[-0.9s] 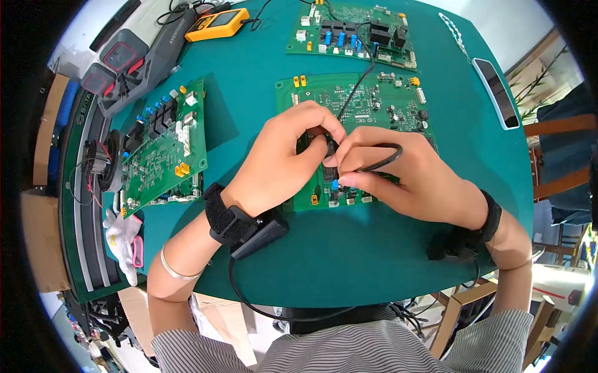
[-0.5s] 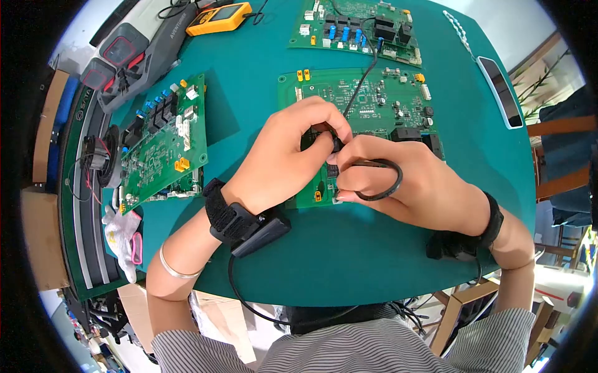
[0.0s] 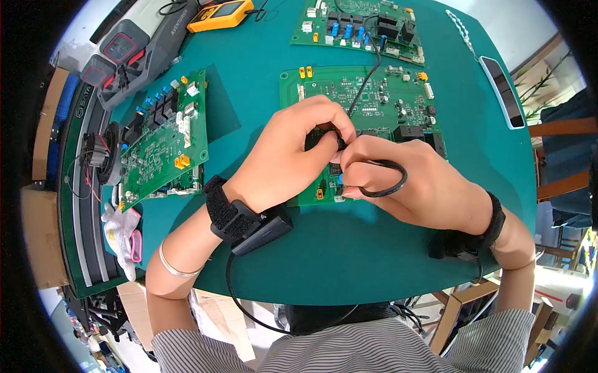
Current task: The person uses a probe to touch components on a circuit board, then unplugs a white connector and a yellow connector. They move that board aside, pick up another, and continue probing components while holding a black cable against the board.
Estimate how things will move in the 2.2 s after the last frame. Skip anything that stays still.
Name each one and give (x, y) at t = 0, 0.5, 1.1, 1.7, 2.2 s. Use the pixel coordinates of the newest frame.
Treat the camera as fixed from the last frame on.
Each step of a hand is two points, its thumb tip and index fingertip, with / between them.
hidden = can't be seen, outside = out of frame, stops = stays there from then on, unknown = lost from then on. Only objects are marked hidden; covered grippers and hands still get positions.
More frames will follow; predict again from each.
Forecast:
right hand: (353, 195)/(354, 184) (362, 196)/(368, 180) (366, 191)/(371, 176) (368, 190)/(372, 178) (374, 193)/(376, 182)

